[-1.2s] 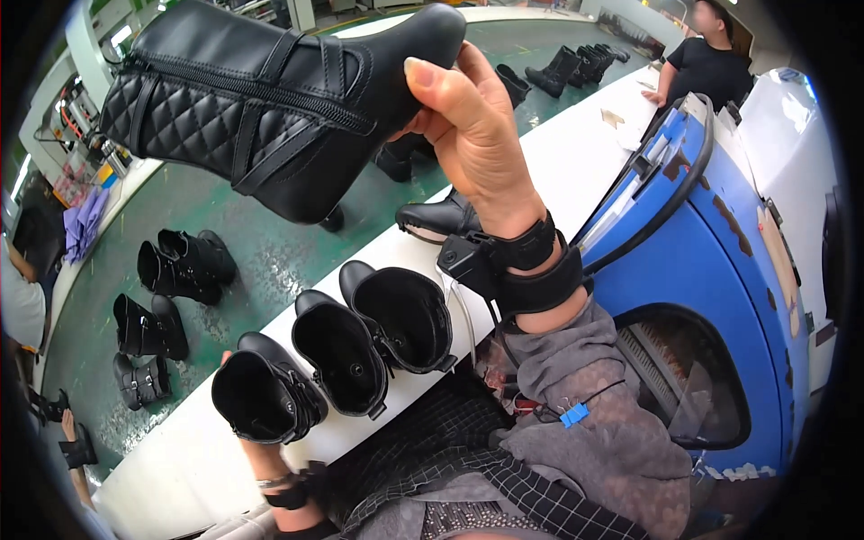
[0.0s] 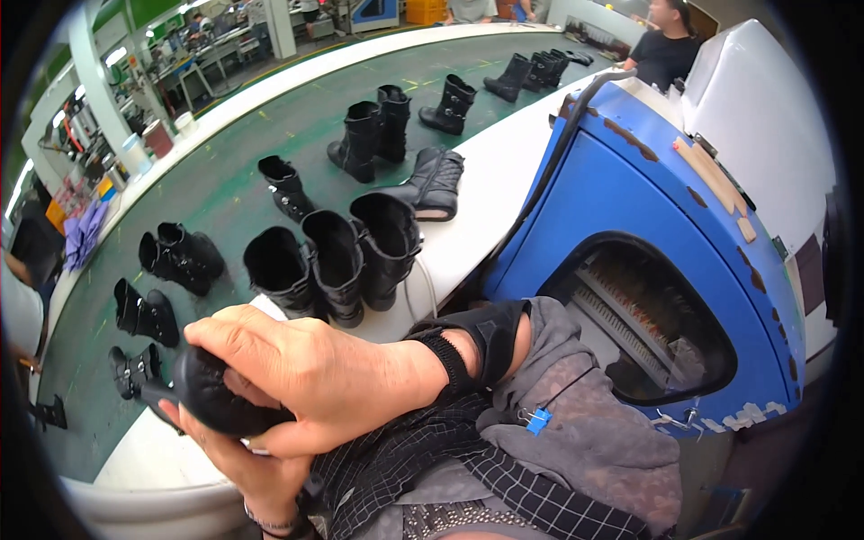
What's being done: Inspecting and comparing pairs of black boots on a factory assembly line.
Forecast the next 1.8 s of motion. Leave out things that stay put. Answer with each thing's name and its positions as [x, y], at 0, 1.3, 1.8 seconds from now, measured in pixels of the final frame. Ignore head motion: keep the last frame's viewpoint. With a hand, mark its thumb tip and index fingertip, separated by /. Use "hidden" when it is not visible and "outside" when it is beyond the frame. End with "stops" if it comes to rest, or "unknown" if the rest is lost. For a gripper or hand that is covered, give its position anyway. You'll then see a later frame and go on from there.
black quilted boot: [223, 391] [256, 384] [260, 384]
metal hammer-like tool: hidden [450, 304] [384, 364]
left hand: [289, 415]/[207, 384] [290, 387]/[276, 354] [291, 377]/[275, 350]
right hand: [259, 416]/[198, 315] [465, 347]/[469, 317] [396, 392]/[393, 395]

